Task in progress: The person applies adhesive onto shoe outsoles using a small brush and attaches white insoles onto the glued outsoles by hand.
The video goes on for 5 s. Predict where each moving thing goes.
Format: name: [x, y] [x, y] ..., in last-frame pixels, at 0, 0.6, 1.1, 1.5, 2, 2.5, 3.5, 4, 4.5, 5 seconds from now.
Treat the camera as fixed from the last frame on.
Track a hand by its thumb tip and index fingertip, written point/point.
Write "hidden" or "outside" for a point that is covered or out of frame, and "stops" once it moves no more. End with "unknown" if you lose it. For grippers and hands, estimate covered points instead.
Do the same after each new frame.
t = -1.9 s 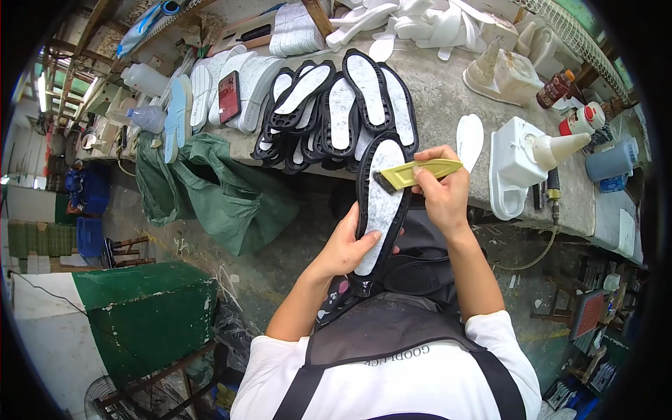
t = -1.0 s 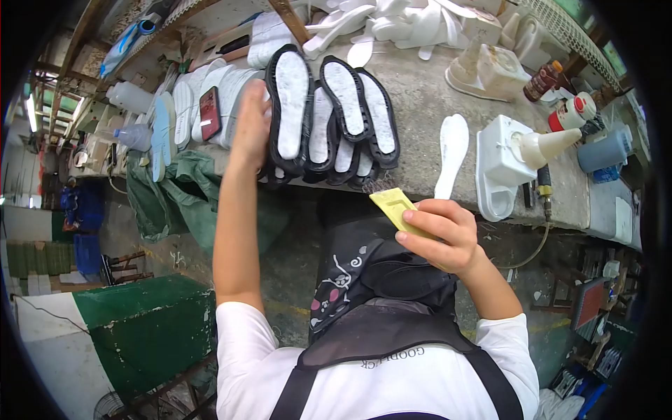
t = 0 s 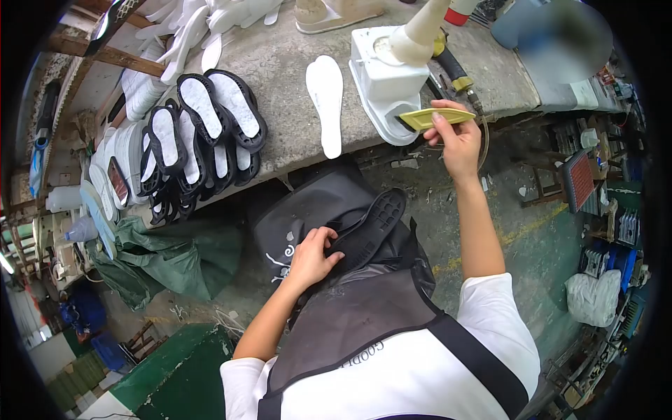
yellow glue brush: [433, 118] [422, 127] [312, 206] [293, 251] [298, 281] [297, 287] [302, 288] [315, 249] [315, 135] [425, 118]
black rubber outsole: [368, 229] [299, 225] [273, 208] [242, 216] [239, 222] [245, 227] [287, 257] [302, 267] [315, 256] [270, 214]
left hand: [339, 257]/[332, 237] [298, 286]/[302, 222] [246, 237]/[303, 201] [227, 249]/[264, 203] [208, 239]/[254, 197] [199, 247]/[261, 203] [231, 235]/[323, 248] [232, 241]/[324, 235] [240, 234]/[329, 230] [237, 230]/[291, 208]
right hand: [436, 115]/[433, 102] [424, 123]/[418, 114] [316, 202]/[309, 189] [294, 248]/[286, 242] [303, 276]/[285, 275] [308, 289]/[290, 290] [305, 293]/[288, 305] [317, 258]/[310, 264] [335, 109]/[297, 121] [439, 113]/[424, 104]

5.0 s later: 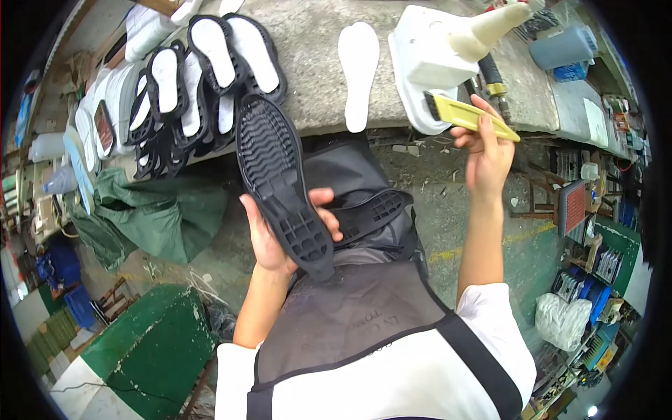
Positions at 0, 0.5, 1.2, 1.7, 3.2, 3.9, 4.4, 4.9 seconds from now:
yellow glue brush: [469, 115] [465, 132] [320, 226] [337, 280] [278, 277] [301, 304] [304, 309] [350, 229]
black rubber outsole: [281, 184] [293, 174] [250, 183] [224, 182] [225, 195] [278, 208] [299, 230] [303, 258]
left hand: [238, 198]/[309, 180] [244, 190]/[323, 180] [207, 214]/[283, 179] [182, 214]/[258, 173] [185, 242]/[275, 203] [224, 179]/[302, 189] [266, 186]/[327, 199] [270, 209]/[335, 250]
right hand: [486, 115]/[471, 101] [470, 127]/[465, 117] [317, 225]/[309, 218] [344, 276]/[329, 280] [287, 266]/[271, 266] [315, 306]/[292, 310] [311, 309]/[288, 318] [361, 235]/[343, 234]

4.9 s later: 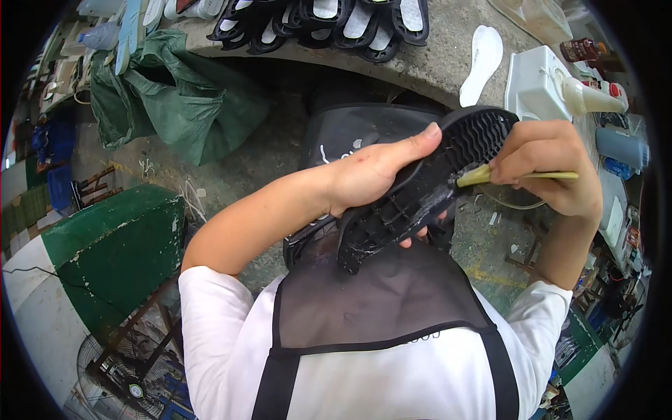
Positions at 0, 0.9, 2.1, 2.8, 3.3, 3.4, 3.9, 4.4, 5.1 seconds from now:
yellow glue brush: [506, 175] [473, 212] [522, 43] [498, 32] [411, 96] [402, 71] [434, 61] [542, 107] [551, 135]
black rubber outsole: [425, 187] [432, 175] [310, 106] [304, 77] [330, 64] [333, 71] [364, 83] [371, 95] [281, 7]
white insole: [482, 64] [482, 64] [482, 64] [481, 56] [343, 117] [343, 96] [371, 84] [372, 95] [279, 6]
left hand: [432, 120]/[449, 195] [452, 132]/[452, 175] [255, 100]/[338, 112] [232, 79]/[324, 83] [259, 62]/[354, 55] [275, 73]/[360, 64] [377, 102]/[381, 69] [381, 120]/[382, 95] outside
right hand: [511, 185]/[501, 176] [480, 222]/[469, 219] [534, 45]/[527, 36] [483, 33]/[493, 36] [370, 94]/[360, 78] [371, 70]/[355, 56] [427, 52]/[419, 22] [589, 84]/[523, 52] [551, 135]/[562, 128]

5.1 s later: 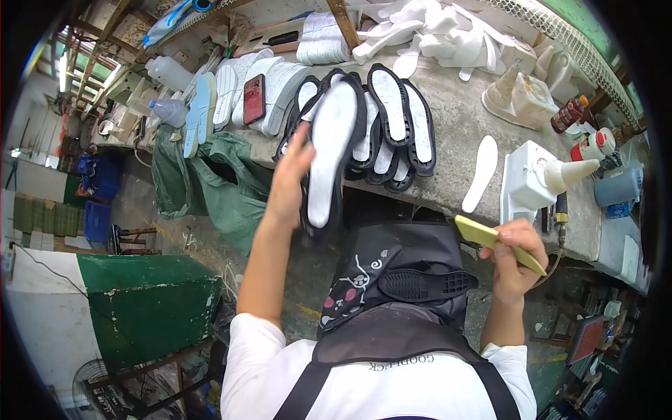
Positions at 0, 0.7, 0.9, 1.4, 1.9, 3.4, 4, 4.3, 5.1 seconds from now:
yellow glue brush: [496, 241] [532, 231] [548, 247] [535, 229] [533, 235] [439, 290] [443, 310] [460, 305] [435, 313]
black rubber outsole: [331, 152] [310, 116] stops
black rubber outsole: [425, 283] [433, 285] [435, 282] [420, 292] [451, 290] [391, 215] [402, 234] [416, 243] [418, 261]
white insole: [330, 152] [310, 116] stops
left hand: [311, 150]/[310, 128] [410, 296]/[421, 272] [412, 285]/[422, 260] [409, 297]/[412, 282] [410, 315]/[438, 272] [366, 228]/[418, 207] [366, 222]/[422, 212] [368, 219]/[436, 221] [380, 225]/[440, 251]
right hand: [498, 240]/[502, 235] [537, 232]/[540, 223] [554, 248]/[557, 238] [536, 227]/[535, 221] [532, 233]/[533, 227] [438, 287]/[437, 277] [445, 309]/[436, 302] [458, 309]/[458, 307] [423, 316]/[410, 318]

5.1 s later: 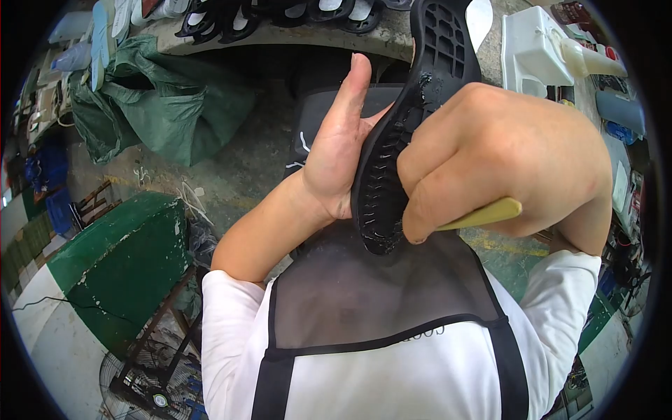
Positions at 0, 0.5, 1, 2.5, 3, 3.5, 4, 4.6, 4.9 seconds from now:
yellow glue brush: [472, 217] [495, 190] [513, 140] [546, 111] [483, 85] [462, 154] [461, 190] [416, 192] [456, 127]
black rubber outsole: [410, 121] [415, 141] [421, 156] [414, 78] [416, 66] [358, 48] [363, 40] [306, 27] [338, 39]
left hand: [338, 60]/[456, 100] [343, 66]/[458, 114] [340, 71]/[459, 120] [358, 82]/[435, 98] [356, 73]/[443, 79] [295, 56]/[398, 43] [267, 50]/[401, 40] [241, 71]/[392, 45] [256, 94]/[416, 73]
right hand: [447, 221]/[426, 228] [478, 198]/[448, 207] [487, 165]/[480, 163] [550, 109]/[545, 99] [481, 85]/[473, 68] [458, 150]/[453, 135] [460, 192]/[454, 183] [414, 189]/[417, 176] [444, 131]/[457, 118]

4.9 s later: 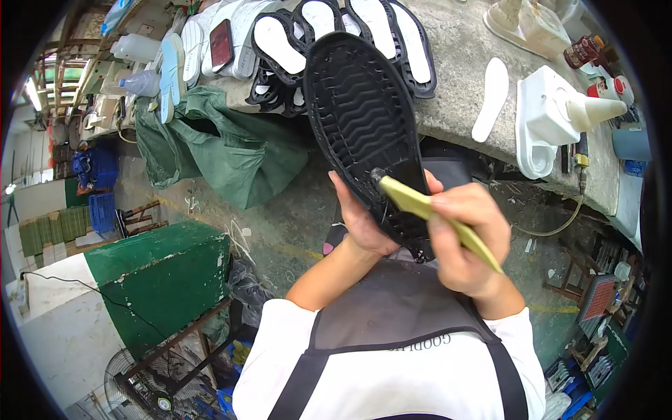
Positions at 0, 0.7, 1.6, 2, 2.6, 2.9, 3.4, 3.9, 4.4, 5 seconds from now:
yellow glue brush: [436, 215] [463, 226] [422, 260] [480, 211] [466, 261] [491, 245] [440, 236] [473, 139] [483, 89] [400, 267]
black rubber outsole: [370, 145] [418, 167] [382, 253] [413, 237] [431, 225] [432, 223] [382, 166] [353, 167] [303, 148] [283, 161]
white insole: [490, 99] [490, 99] [490, 99] [490, 99] [490, 99] [490, 99] [490, 99] [490, 102] [485, 103] [387, 308]
left hand: [313, 178]/[422, 171] [367, 137]/[442, 161] [407, 156]/[447, 232] [403, 163]/[446, 234] [405, 164]/[449, 218] [389, 173]/[440, 215] [310, 163]/[398, 171] [281, 176]/[370, 179] [248, 162]/[339, 158] [233, 176]/[312, 157]
right hand: [430, 217]/[433, 212] [468, 233]/[464, 221] [421, 264]/[398, 270] [478, 221]/[472, 219] [471, 267]/[458, 266] [503, 253]/[491, 252] [456, 234]/[449, 234] [499, 86]/[499, 82] [481, 96]/[488, 89] [363, 283]/[368, 267]

